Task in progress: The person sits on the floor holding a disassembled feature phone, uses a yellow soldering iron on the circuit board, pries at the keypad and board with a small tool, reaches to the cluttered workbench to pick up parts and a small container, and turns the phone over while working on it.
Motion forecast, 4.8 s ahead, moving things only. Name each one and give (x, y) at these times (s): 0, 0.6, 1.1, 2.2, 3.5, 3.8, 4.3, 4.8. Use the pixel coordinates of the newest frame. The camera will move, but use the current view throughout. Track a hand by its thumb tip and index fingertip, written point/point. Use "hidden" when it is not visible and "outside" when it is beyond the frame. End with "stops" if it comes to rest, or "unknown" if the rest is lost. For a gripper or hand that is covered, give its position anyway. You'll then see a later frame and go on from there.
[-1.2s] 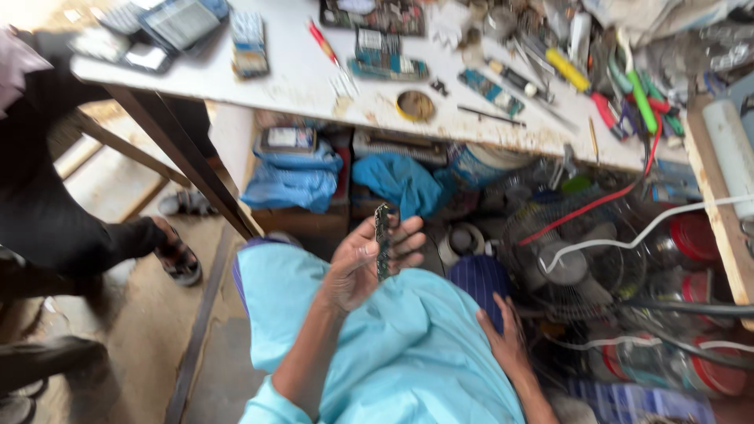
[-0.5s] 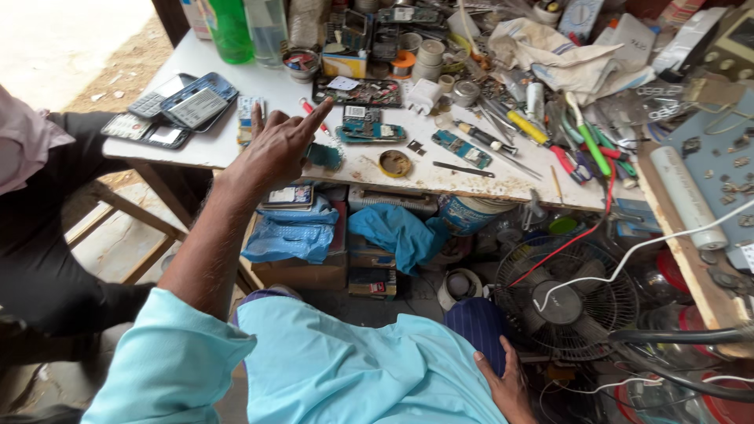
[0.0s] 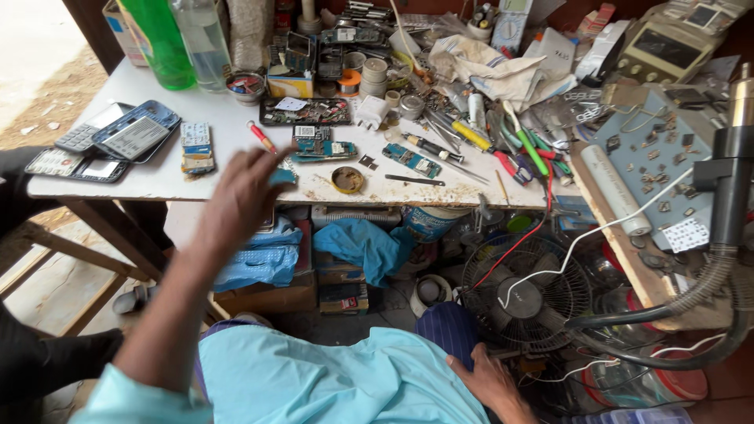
teal phone circuit board with white keypad: (276, 178) (259, 178) stops
teal phone circuit board with white keypad: (411, 160) (411, 160) (412, 146) (394, 185) (368, 332) (362, 339) (363, 342) (359, 335)
left hand: (283, 188)/(291, 143) (349, 350)/(362, 326) (351, 344)/(354, 322) (364, 337)/(361, 323) (362, 345)/(365, 328) (360, 343)/(361, 326) (355, 339)/(361, 326) (349, 337)/(356, 324)
right hand: (449, 359)/(476, 356) (417, 164)/(417, 142) (427, 160)/(423, 148) (422, 185)/(418, 162) (384, 341)/(386, 331) (377, 347)/(379, 335) (378, 349)/(380, 336) (386, 349)/(373, 344)

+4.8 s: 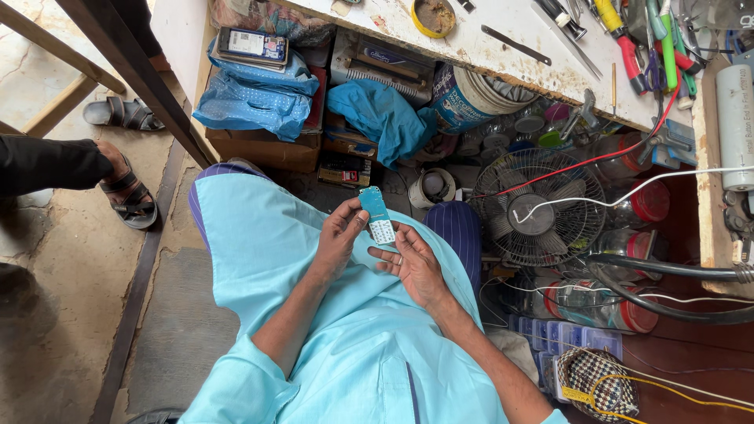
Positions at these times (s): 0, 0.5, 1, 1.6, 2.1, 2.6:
teal phone circuit board with white keypad: (377, 216) (376, 217) (376, 216) (375, 216) (374, 213) (365, 205)
right hand: (401, 235)/(386, 226) (384, 249)/(407, 218) (383, 249)/(415, 216) (382, 248)/(414, 214) (385, 248)/(405, 219) (376, 222)/(384, 196)

